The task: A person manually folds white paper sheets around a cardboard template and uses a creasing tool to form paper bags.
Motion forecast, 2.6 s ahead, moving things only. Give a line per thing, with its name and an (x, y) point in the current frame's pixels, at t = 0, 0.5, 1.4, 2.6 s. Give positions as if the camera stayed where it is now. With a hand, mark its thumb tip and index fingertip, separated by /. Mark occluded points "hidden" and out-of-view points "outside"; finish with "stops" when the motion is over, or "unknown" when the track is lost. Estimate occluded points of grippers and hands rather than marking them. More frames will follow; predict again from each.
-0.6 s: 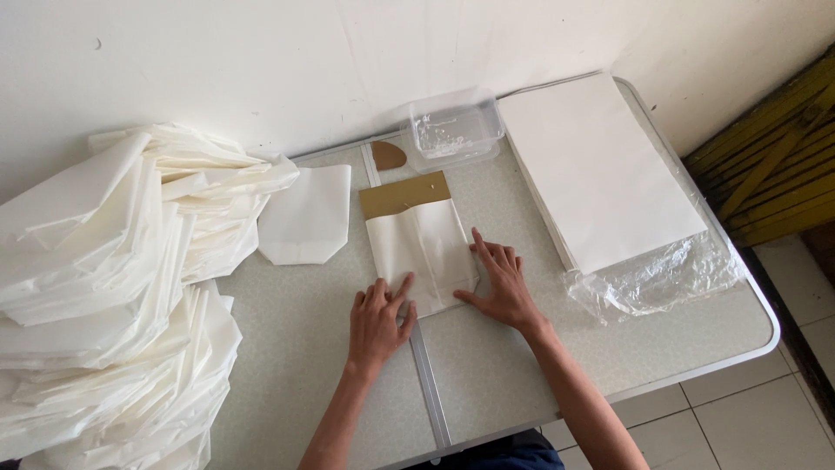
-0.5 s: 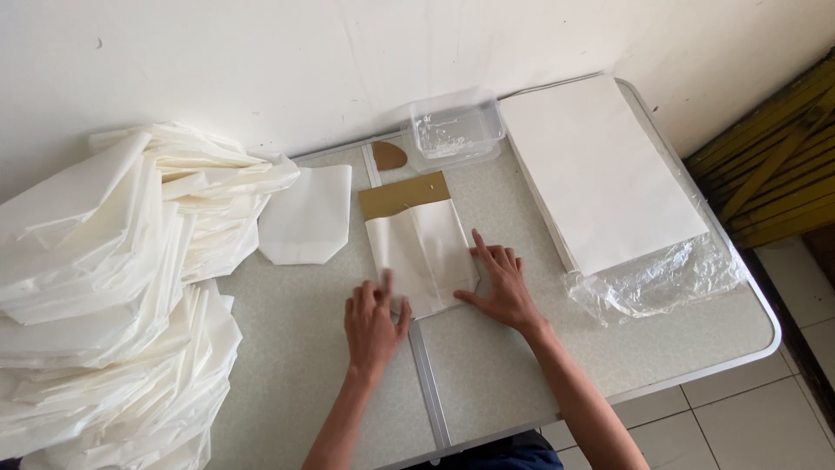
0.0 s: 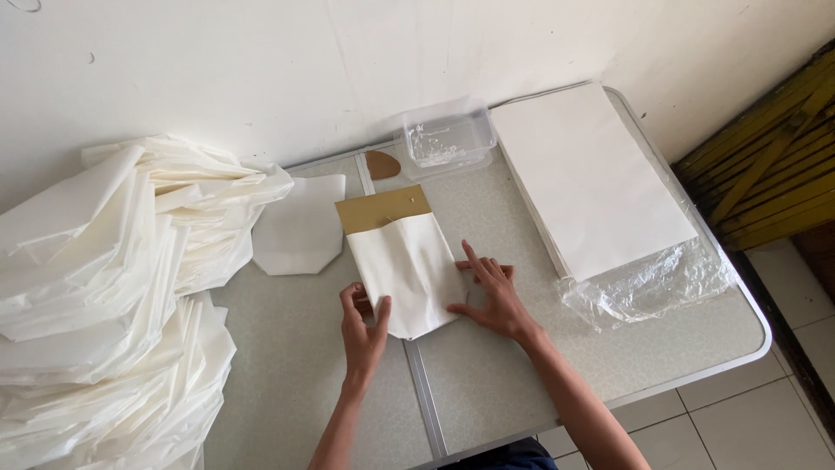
white paper bag wrapped around a cardboard template: (402, 261) (399, 238) (408, 228) (398, 240)
left hand: (393, 299)/(367, 284) (368, 296)/(358, 281) (378, 295)/(403, 296) (351, 299)/(372, 281)
right hand: (445, 312)/(463, 243) (453, 288)/(452, 256) (445, 294)/(449, 272) (451, 291)/(449, 258)

